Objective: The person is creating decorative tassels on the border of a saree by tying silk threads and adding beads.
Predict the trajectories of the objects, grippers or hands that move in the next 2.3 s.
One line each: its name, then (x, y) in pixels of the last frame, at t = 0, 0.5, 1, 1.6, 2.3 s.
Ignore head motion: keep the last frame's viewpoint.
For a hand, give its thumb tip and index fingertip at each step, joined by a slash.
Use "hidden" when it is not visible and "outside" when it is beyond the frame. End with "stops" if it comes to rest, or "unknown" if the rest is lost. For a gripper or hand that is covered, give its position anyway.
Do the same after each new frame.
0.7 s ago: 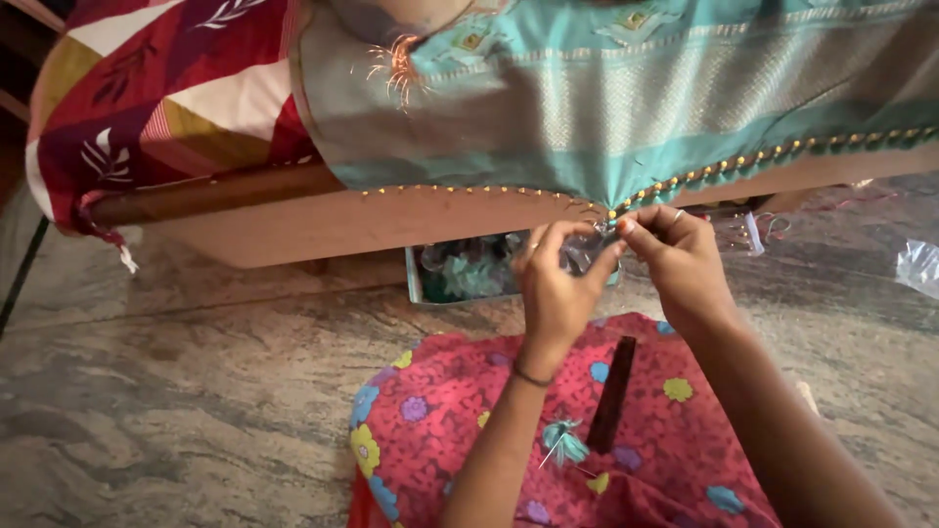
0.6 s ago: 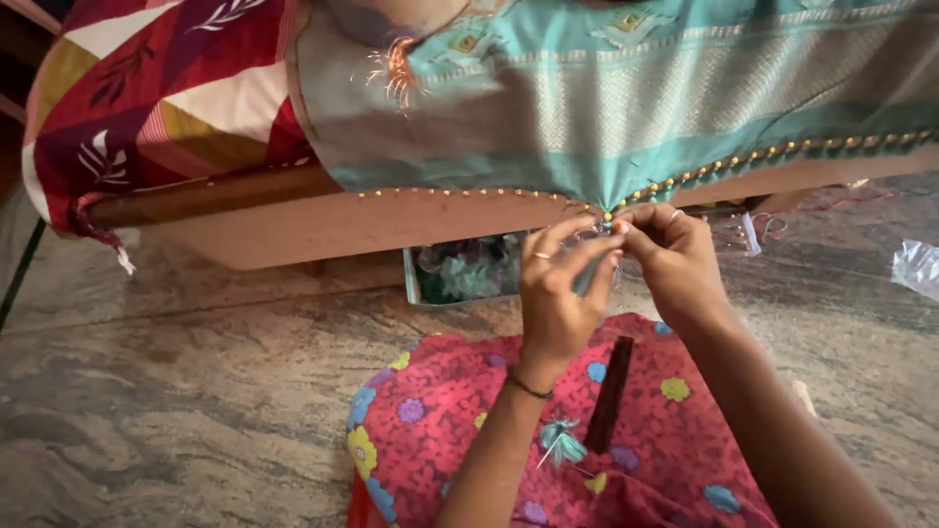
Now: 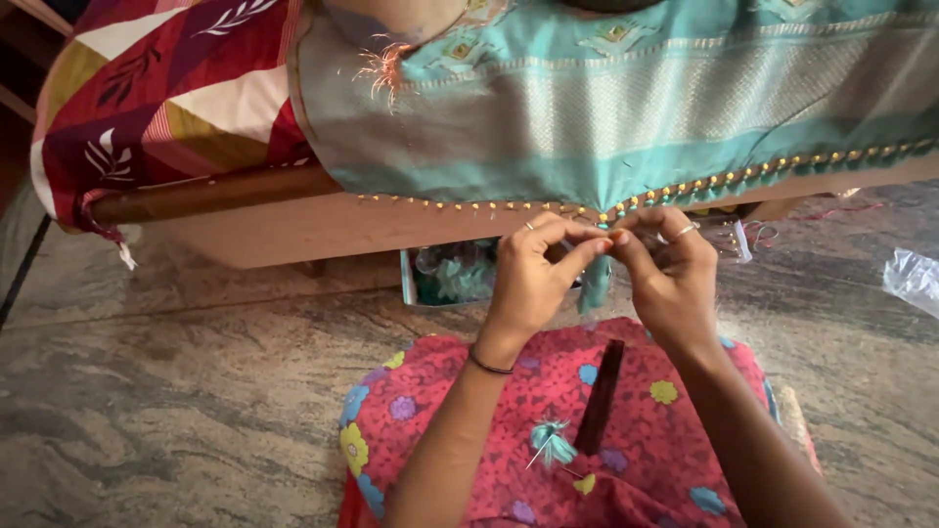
teal silk thread tassel: (596, 280) (605, 265) (593, 269) (587, 258) (600, 267)
left hand: (601, 243)/(596, 235) (598, 228)/(595, 227) (577, 220)/(583, 223) (575, 217)/(571, 221) (581, 223)/(581, 221)
right hand: (616, 234)/(620, 228) (607, 239)/(614, 216) (607, 234)/(609, 222) (616, 229)/(615, 228) (599, 227)/(611, 204)

